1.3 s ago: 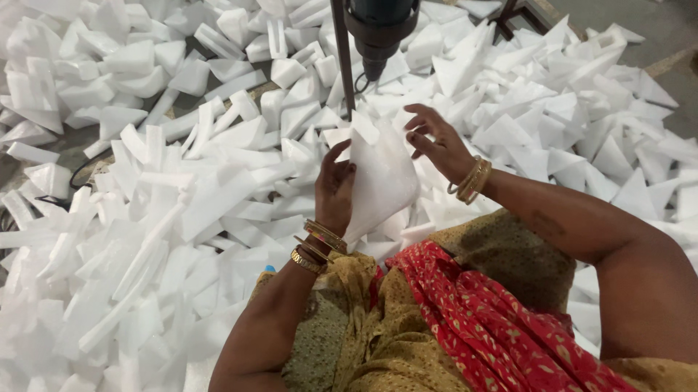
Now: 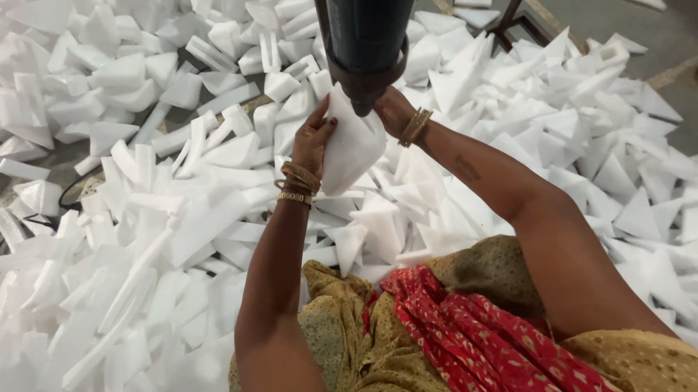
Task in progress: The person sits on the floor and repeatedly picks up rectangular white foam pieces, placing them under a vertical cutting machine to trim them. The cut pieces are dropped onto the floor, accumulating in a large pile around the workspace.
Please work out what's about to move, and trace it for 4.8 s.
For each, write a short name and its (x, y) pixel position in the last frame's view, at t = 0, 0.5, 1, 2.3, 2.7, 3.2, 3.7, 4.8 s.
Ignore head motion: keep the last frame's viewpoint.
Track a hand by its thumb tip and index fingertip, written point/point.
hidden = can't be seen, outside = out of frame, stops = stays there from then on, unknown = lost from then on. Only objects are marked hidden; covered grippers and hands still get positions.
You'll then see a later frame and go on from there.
broad white foam piece: (351, 147) (383, 211) (389, 234) hidden hidden hidden hidden hidden
left hand: (337, 122)/(331, 98) (368, 195)/(358, 167) (369, 210)/(364, 181) (322, 224)/(316, 216) (236, 210)/(220, 190) (238, 233)/(221, 214) (224, 212)/(191, 199) (383, 257)/(373, 221)
right hand: (363, 97)/(350, 94) (382, 167)/(365, 151) (386, 183)/(366, 167) (423, 58)/(426, 30) (397, 206)/(377, 186) (387, 255)/(362, 234) (398, 253)/(376, 229) (417, 191)/(409, 168)

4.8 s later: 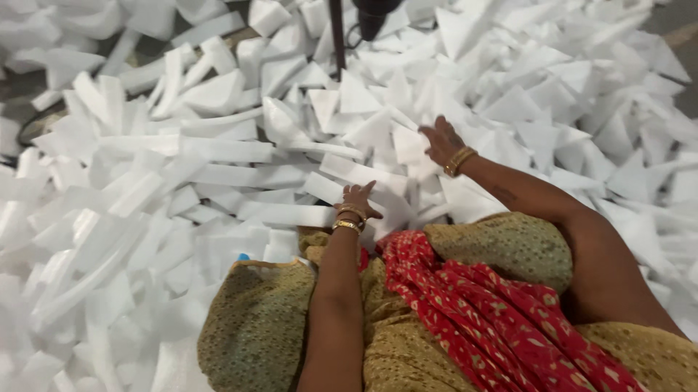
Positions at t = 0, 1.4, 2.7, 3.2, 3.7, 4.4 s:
long white foam strip: (333, 192) (411, 186) (412, 191) (410, 179) (388, 97) (414, 196)
triangular white foam piece: (414, 148) (438, 152) (436, 160) (429, 145) (406, 66) (435, 157)
left hand: (382, 220)/(374, 182) (394, 146)/(380, 123) (390, 141)/(389, 118) (378, 130)/(386, 110) (355, 36)/(373, 24) (382, 138)/(380, 108)
right hand: (425, 154)/(419, 128) (461, 163)/(455, 136) (441, 159)/(425, 127) (431, 143)/(416, 111) (405, 55)/(389, 35) (436, 152)/(419, 114)

